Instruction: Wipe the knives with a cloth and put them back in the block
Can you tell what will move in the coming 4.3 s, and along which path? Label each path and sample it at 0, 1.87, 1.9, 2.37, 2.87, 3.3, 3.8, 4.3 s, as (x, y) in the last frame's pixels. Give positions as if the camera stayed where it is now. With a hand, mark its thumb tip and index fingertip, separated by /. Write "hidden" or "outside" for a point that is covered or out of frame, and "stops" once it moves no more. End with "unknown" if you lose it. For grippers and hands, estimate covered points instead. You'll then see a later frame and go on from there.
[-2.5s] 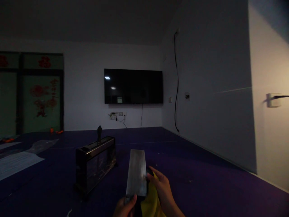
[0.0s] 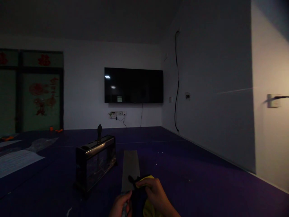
yellow and dark cloth: (145, 194) (145, 198) (145, 198) (145, 198) (147, 197) (150, 197) stops
right hand: (148, 190)/(138, 186) (146, 189)/(139, 189) (146, 189)/(139, 189) (147, 190)/(139, 188) (147, 185)/(142, 184) (149, 183)/(143, 180) (152, 180)/(146, 174) (149, 181)/(144, 179)

